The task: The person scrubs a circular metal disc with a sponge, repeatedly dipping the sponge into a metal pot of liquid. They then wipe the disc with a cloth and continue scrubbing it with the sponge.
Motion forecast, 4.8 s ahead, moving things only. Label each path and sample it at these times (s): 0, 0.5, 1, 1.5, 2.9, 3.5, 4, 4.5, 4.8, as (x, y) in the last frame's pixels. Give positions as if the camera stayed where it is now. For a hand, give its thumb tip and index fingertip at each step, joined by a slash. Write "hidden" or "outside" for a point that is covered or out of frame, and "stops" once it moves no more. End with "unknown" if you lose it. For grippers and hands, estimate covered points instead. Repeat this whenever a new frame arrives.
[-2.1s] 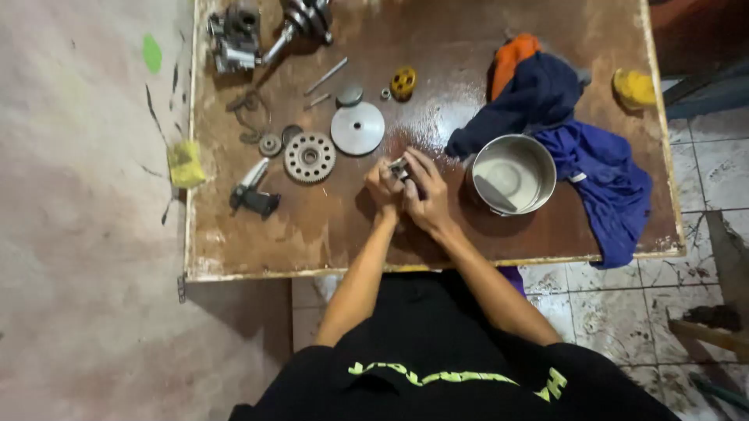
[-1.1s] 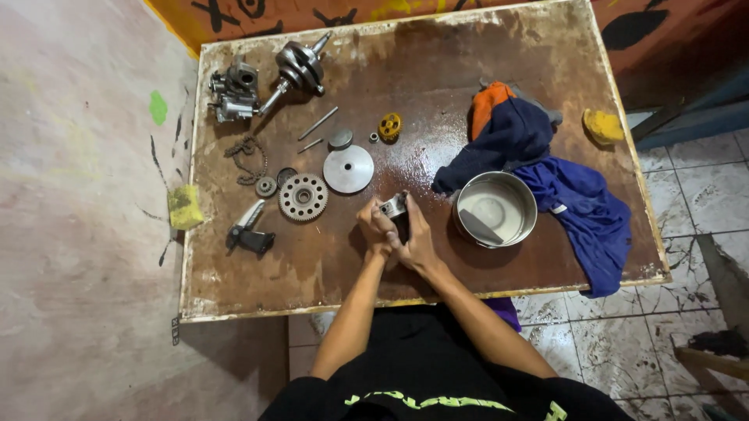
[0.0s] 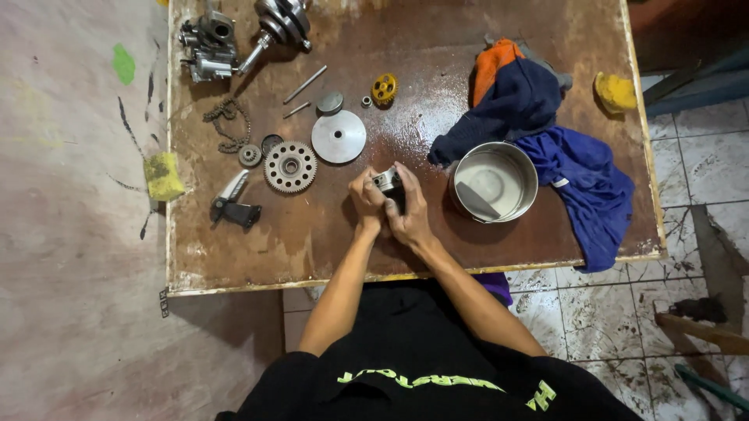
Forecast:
folded gray abrasive pad: (397, 194) (397, 196) (396, 199) (395, 199) (391, 205) (399, 194) (399, 193) (402, 200) (468, 168)
left hand: (369, 182)/(376, 186) (371, 182)/(377, 187) (369, 182)/(376, 189) (365, 186)/(375, 190) (369, 190)/(378, 192) (361, 184)/(373, 191) (366, 185)/(376, 190) (370, 181)/(378, 189) (385, 173)/(380, 178)
right hand: (385, 198)/(399, 166) (393, 201)/(388, 178) (392, 200)/(394, 170) (385, 206)/(393, 168) (374, 223)/(387, 173) (401, 197)/(398, 177) (399, 196)/(400, 175) (402, 199)/(400, 178) (472, 176)/(476, 168)

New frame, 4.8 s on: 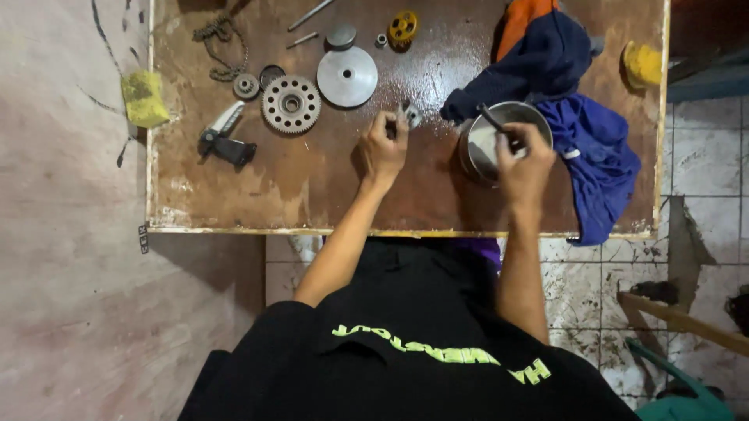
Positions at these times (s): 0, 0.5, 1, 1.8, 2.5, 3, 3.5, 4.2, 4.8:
small silver piston: (408, 116) (411, 121) (372, 77) stops
smooth round metal disc with center hole: (346, 76) (346, 76) (346, 76) (374, 92) (404, 130) (388, 106) (399, 122) (402, 131) (393, 125)
folded gray abrasive pad: (497, 125) (499, 154) (502, 149) (497, 150) (511, 145) (517, 149) (442, 142) (401, 127) (404, 136)
left hand: (404, 118)/(397, 124) (402, 118)/(394, 111) (377, 113)/(369, 110) (382, 105)/(358, 59) (386, 123)/(411, 105) (353, 94)/(389, 80) (362, 106)/(395, 92) (373, 115)/(405, 109) (355, 112)/(400, 101)
right hand: (500, 135)/(507, 126) (492, 162)/(500, 148) (499, 152)/(508, 141) (501, 158)/(510, 152) (504, 140)/(516, 130) (511, 142)/(520, 139) (442, 145)/(446, 118) (388, 146)/(394, 115) (394, 153)/(406, 129)

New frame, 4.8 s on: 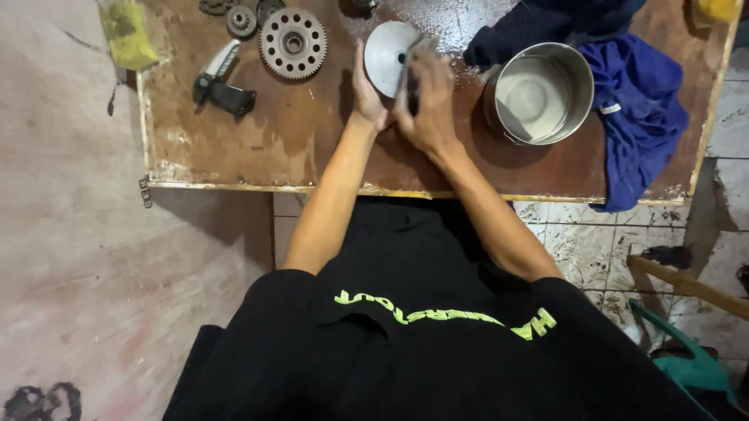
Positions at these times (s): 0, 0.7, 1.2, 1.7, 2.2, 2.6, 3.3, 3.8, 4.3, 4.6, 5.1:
folded gray abrasive pad: (411, 72) (384, 75) (388, 69) (402, 61) (410, 47) (380, 46) (403, 52) (407, 48) (402, 49) (389, 54) (403, 36)
left hand: (354, 42)/(407, 28) (360, 43)/(408, 27) (361, 39)/(409, 8) (362, 47)/(398, 30) (365, 46)/(401, 34) (360, 43)/(409, 27) (370, 33)/(417, 13) (366, 33)/(409, 24) (368, 42)/(413, 18) (361, 44)/(398, 28) (368, 45)/(401, 30)
right hand: (398, 93)/(413, 64) (396, 88)/(387, 47) (389, 89)/(381, 44) (398, 70)/(406, 26) (394, 64)/(397, 36) (398, 71)/(394, 51) (390, 69)/(395, 32) (381, 77)/(390, 35) (372, 89)/(390, 35) (371, 97)/(386, 38) (374, 71)/(398, 16)

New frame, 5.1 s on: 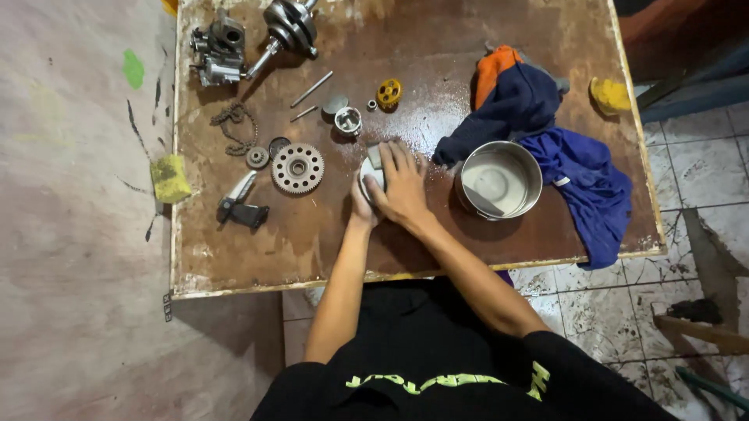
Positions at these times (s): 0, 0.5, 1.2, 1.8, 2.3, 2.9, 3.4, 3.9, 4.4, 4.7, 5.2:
smooth round metal disc with center hole: (384, 177) (376, 180) (377, 179) (375, 180) (376, 174) (375, 177) (375, 174) (381, 174) (377, 161) (374, 164) (372, 168)
folded gray abrasive pad: (378, 161) (377, 170) (365, 171) (361, 174) (378, 164) (363, 179) (381, 161) (383, 155) (376, 158) (371, 162) (365, 166)
left hand: (354, 170)/(378, 156) (350, 174)/(379, 157) (347, 177)/(378, 156) (350, 168)/(382, 151) (344, 168)/(372, 155) (346, 164)/(378, 152) (343, 165)/(376, 152) (348, 166)/(375, 153) (346, 152)/(377, 132) (353, 156)/(378, 143) (346, 157)/(374, 143)
right hand: (361, 188)/(372, 150) (359, 201)/(367, 159) (359, 200)/(359, 166) (358, 200)/(358, 169) (366, 190)/(371, 165) (366, 196)/(363, 171) (373, 181)/(372, 159) (368, 185)/(369, 157) (367, 194)/(369, 161) (369, 190)/(370, 161) (364, 190)/(363, 162)

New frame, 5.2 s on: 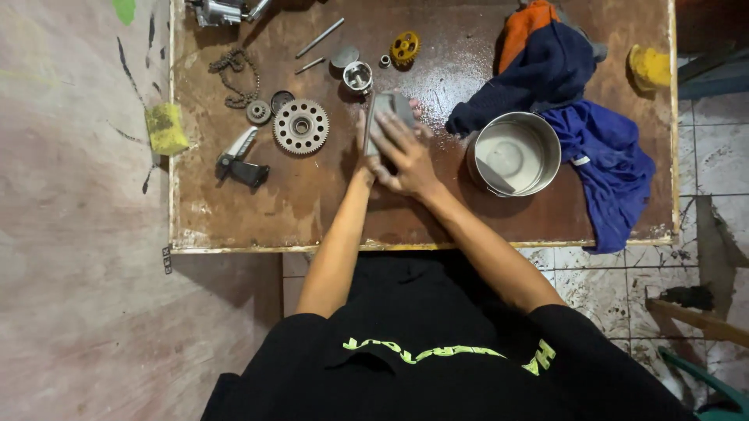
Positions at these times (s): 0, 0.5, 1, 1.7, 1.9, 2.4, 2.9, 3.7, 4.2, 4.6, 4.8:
smooth round metal disc with center hole: (390, 124) (394, 121) (396, 130) (406, 130) (411, 121) (415, 129) (405, 126) (394, 130) (395, 130) (396, 132) (396, 137)
folded gray abrasive pad: (384, 122) (394, 120) (392, 130) (404, 126) (417, 111) (421, 116) (403, 126) (384, 140) (390, 130) (403, 137) (456, 142)
left hand: (363, 109)/(395, 95) (369, 111)/(393, 105) (378, 121)/(396, 111) (377, 118)/(400, 106) (375, 114)/(404, 103) (383, 122)/(397, 111) (373, 115)/(407, 101) (359, 119)/(388, 110) (373, 131)/(371, 104) (365, 119)/(402, 110) (363, 121)/(405, 104)
right hand: (380, 148)/(383, 117) (383, 149)/(388, 115) (384, 157)/(387, 124) (394, 148)/(400, 114) (397, 141)/(407, 108) (405, 141)/(412, 112) (395, 151)/(400, 116) (384, 157)/(389, 121) (382, 148)/(393, 109) (391, 160)/(396, 138) (468, 139)/(459, 138)

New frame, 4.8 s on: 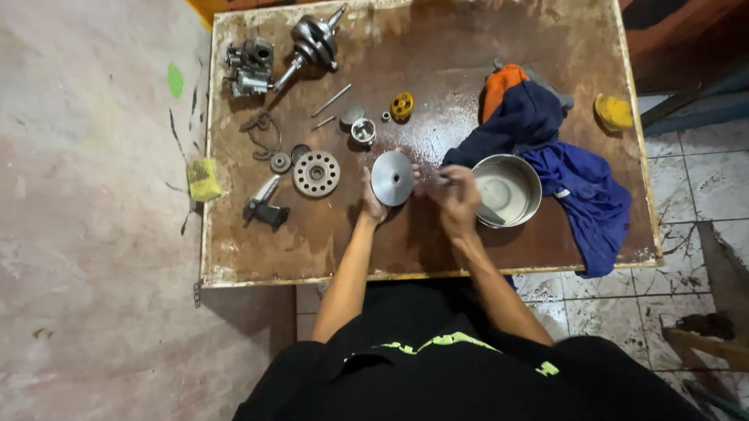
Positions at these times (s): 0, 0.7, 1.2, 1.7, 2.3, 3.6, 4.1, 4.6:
folded gray abrasive pad: (444, 179) (483, 187) (393, 161) (395, 161) (399, 160) (400, 164) (405, 167) (391, 173)
right hand: (453, 175)/(446, 175) (486, 200)/(485, 184) (398, 180)/(394, 162) (387, 179)/(389, 160) (386, 179)/(404, 149) (396, 179)/(400, 156) (391, 183)/(394, 162) (383, 199)/(382, 175)

